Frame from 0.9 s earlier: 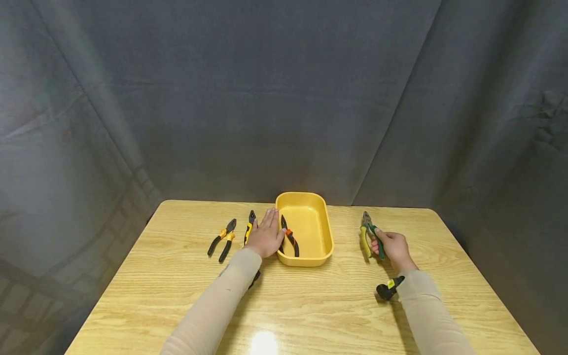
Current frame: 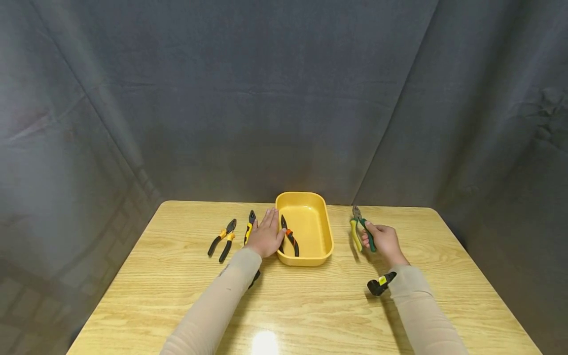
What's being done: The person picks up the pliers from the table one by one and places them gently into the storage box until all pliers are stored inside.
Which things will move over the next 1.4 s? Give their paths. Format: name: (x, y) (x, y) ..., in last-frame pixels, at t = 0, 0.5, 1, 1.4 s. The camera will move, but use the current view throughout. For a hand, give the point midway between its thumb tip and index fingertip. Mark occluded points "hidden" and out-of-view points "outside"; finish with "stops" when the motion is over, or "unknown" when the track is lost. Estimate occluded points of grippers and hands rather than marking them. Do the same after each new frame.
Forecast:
green and yellow pliers: (359, 225) (354, 219) (346, 214) (338, 212)
right hand: (370, 228) (365, 222) (355, 218) (349, 217)

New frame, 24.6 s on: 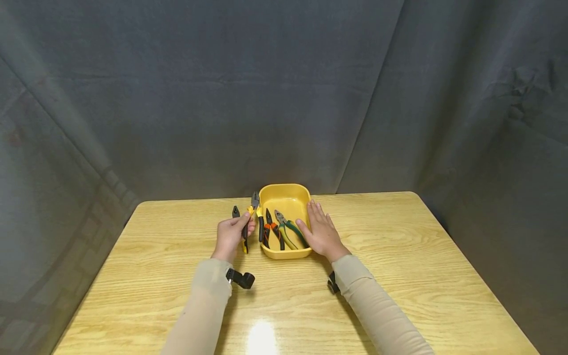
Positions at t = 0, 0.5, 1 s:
black pliers with yellow collars: (255, 213) (261, 210) (269, 208)
left hand: (252, 217) (259, 214) (267, 211)

